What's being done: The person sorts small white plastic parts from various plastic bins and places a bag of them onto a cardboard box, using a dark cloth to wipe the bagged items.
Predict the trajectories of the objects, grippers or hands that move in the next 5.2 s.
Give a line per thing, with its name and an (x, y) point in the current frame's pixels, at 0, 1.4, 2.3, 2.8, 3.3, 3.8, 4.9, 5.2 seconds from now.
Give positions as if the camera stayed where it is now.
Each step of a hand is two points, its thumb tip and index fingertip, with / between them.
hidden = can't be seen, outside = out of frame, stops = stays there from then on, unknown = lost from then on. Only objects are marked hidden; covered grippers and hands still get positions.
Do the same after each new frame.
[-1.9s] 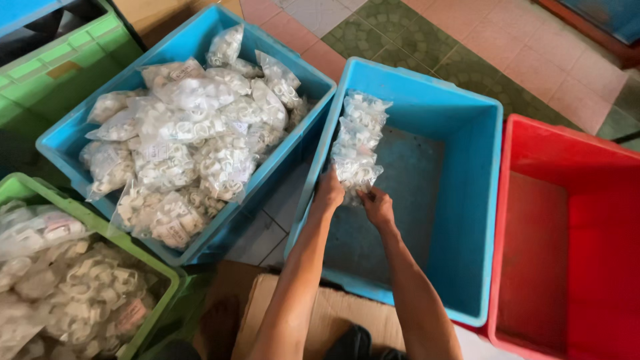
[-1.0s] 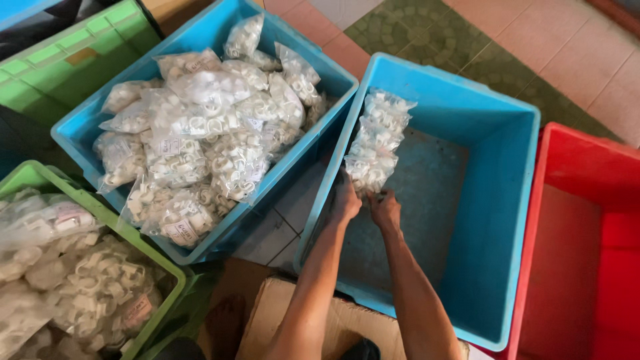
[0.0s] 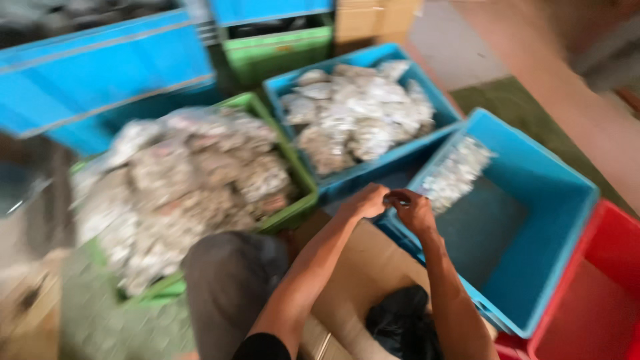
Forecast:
clear bag of white parts with pink label: hidden (164, 168) (281, 171) (395, 237) (403, 266) (402, 269) (394, 264) (389, 256)
dark wiping cloth: (402, 322) (402, 322) (402, 322) (402, 322) (402, 322) (402, 322) (418, 298) (411, 290)
left hand: (389, 203)/(387, 201) (180, 204)/(161, 156) (277, 206)/(281, 165) (366, 253)/(389, 234) (380, 281)/(399, 266) (372, 281)/(398, 267) (386, 288)/(387, 252) (362, 297)/(376, 261)
right hand: (390, 202)/(388, 192) (170, 201)/(146, 153) (282, 206)/(282, 163) (380, 267)/(398, 235) (380, 297)/(403, 268) (381, 303)/(405, 270) (437, 288)/(446, 274) (387, 279)/(393, 269)

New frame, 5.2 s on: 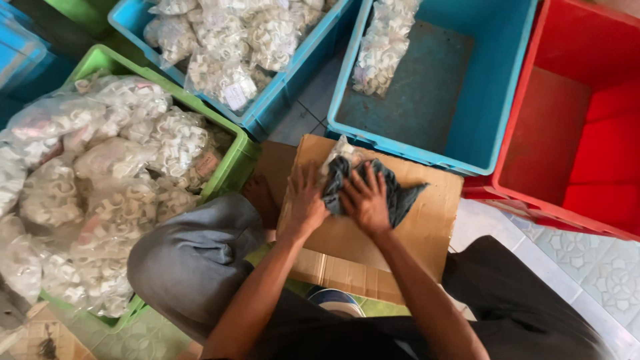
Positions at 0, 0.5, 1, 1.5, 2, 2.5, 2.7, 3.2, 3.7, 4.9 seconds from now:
clear bag of white parts with pink label: (339, 165) (339, 169) (341, 177) (340, 183) (340, 185) (345, 177) (350, 177) (352, 179) (353, 190) (355, 179)
dark wiping cloth: (371, 188) (368, 186) (378, 170) (372, 167) (373, 176) (384, 188) (384, 188) (397, 175) (381, 170) (359, 200)
left hand: (329, 215)/(329, 176) (350, 211)/(334, 184) (347, 210)/(334, 170) (346, 208)/(332, 175) (344, 218)/(336, 182) (338, 197)/(335, 186) (345, 213)/(345, 166) (347, 213)/(350, 163) (353, 220)/(353, 172) (342, 191)/(349, 176)
right hand: (340, 193)/(342, 181) (346, 199)/(346, 177) (367, 169)/(373, 160) (356, 174)/(358, 160) (351, 199)/(350, 178) (395, 195)/(395, 180) (372, 223)/(383, 185) (385, 187)/(409, 166) (367, 190)/(385, 175) (344, 227)/(357, 211)

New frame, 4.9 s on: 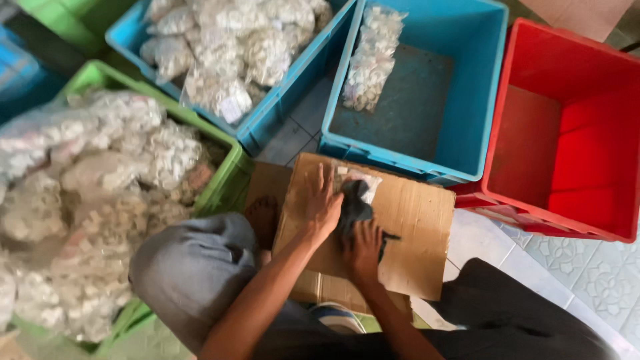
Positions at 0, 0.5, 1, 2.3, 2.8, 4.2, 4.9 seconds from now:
dark wiping cloth: (356, 212) (373, 189) (385, 213) (375, 240) (377, 211) (384, 241) (382, 223)
left hand: (341, 200)/(348, 185) (348, 222)/(353, 176) (377, 199)/(358, 166) (355, 198)/(360, 184) (348, 197)/(362, 182) (354, 197)/(363, 185) (344, 188)/(343, 179)
right hand: (343, 238)/(356, 221) (366, 192)/(379, 175) (394, 200)/(401, 192) (359, 221)/(367, 223) (372, 206)/(374, 191) (368, 235)/(364, 219) (366, 223)/(377, 195)

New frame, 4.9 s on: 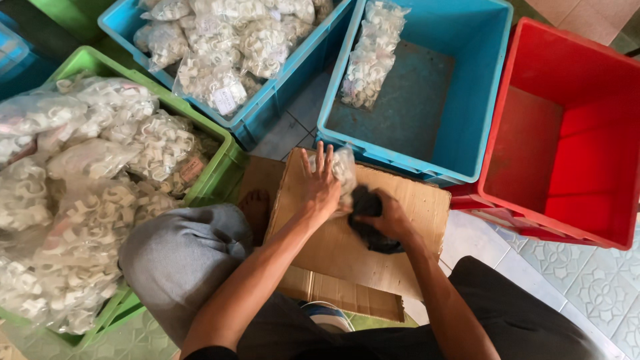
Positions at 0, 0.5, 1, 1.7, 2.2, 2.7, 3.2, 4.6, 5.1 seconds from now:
clear bag of white parts with pink label: (338, 179) (339, 188) (335, 194) (343, 198) (347, 196) (346, 190) (341, 206) (329, 194) (327, 198)
dark wiping cloth: (372, 222) (376, 206) (372, 217) (376, 218) (361, 231) (358, 232) (366, 218) (365, 224) (365, 217)
left hand: (335, 185)/(334, 176) (331, 190)/(340, 178) (334, 191)/(342, 184) (339, 205)/(351, 192) (338, 200)/(351, 189) (334, 202)/(348, 188) (342, 204)/(348, 198) (342, 196)/(350, 188) (337, 201)/(342, 195)
right hand: (356, 221)/(368, 194) (371, 179)/(386, 169) (360, 190)/(366, 182) (378, 191)/(383, 188) (350, 222)/(356, 206) (344, 231)/(354, 213) (362, 200)/(374, 193) (347, 229)/(355, 209) (363, 198)/(370, 188)

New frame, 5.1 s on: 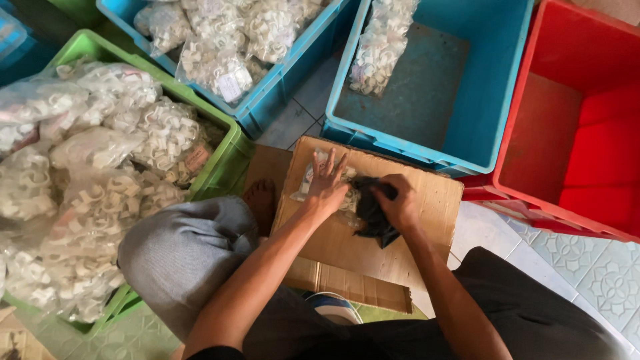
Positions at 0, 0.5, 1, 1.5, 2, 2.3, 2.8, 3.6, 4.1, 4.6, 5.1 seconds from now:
clear bag of white parts with pink label: (334, 189) (334, 188) (332, 186) (340, 192) (343, 185) (337, 191) (337, 188) (349, 183) (351, 183) (351, 181) (333, 187)
dark wiping cloth: (374, 209) (376, 210) (375, 209) (382, 204) (365, 203) (369, 196) (364, 191) (362, 206) (361, 205) stops
left hand: (345, 193)/(350, 186) (344, 189)/(361, 177) (348, 189)/(362, 176) (337, 189)/(352, 184) (328, 173)/(337, 162) (327, 204)/(338, 160) (328, 205)/(336, 157) (321, 198)/(336, 159) (323, 200)/(335, 157) (321, 198)/(334, 158) (332, 179)/(337, 160)
right hand: (372, 190)/(380, 180) (376, 185)/(382, 179) (376, 183)/(381, 176) (385, 176)/(394, 167) (347, 216)/(335, 198) (376, 189)/(374, 170) (375, 193)/(371, 172) (338, 224)/(326, 207) (339, 223)/(328, 206) (337, 222)/(327, 208) (355, 203)/(352, 188)

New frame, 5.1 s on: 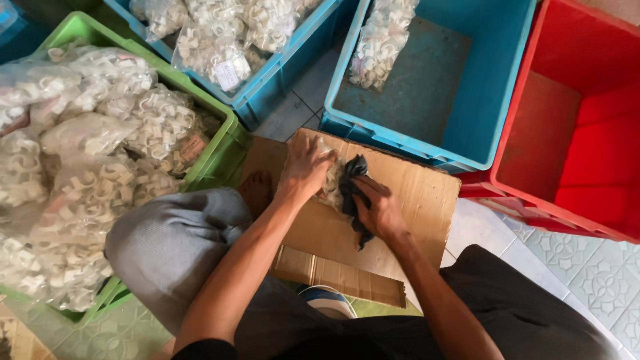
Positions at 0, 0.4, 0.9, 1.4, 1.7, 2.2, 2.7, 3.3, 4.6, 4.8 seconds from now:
clear bag of white parts with pink label: (331, 180) (342, 192) (337, 185) (341, 181) (338, 183) (342, 179) (335, 184) (340, 184) stops
dark wiping cloth: (354, 195) (375, 197) (374, 215) (339, 230) (380, 202) (344, 217) (362, 204) (360, 199) (382, 198) (383, 199)
left hand: (330, 171)/(336, 152) (340, 169)/(347, 158) (339, 205)/(345, 161) (327, 182)/(344, 160) (326, 194)/(348, 158) (323, 177)/(345, 160) (332, 202)/(345, 157) (344, 204)/(347, 156) (341, 208)/(355, 198) (358, 203)/(359, 200)
right hand: (352, 195)/(350, 180) (375, 189)/(376, 173) (367, 189)/(371, 175) (338, 224)/(344, 210) (393, 175)/(401, 167) (352, 221)/(350, 194) (369, 194)/(363, 169) (361, 197)/(359, 170) (370, 232)/(381, 184) (392, 225)/(390, 181)

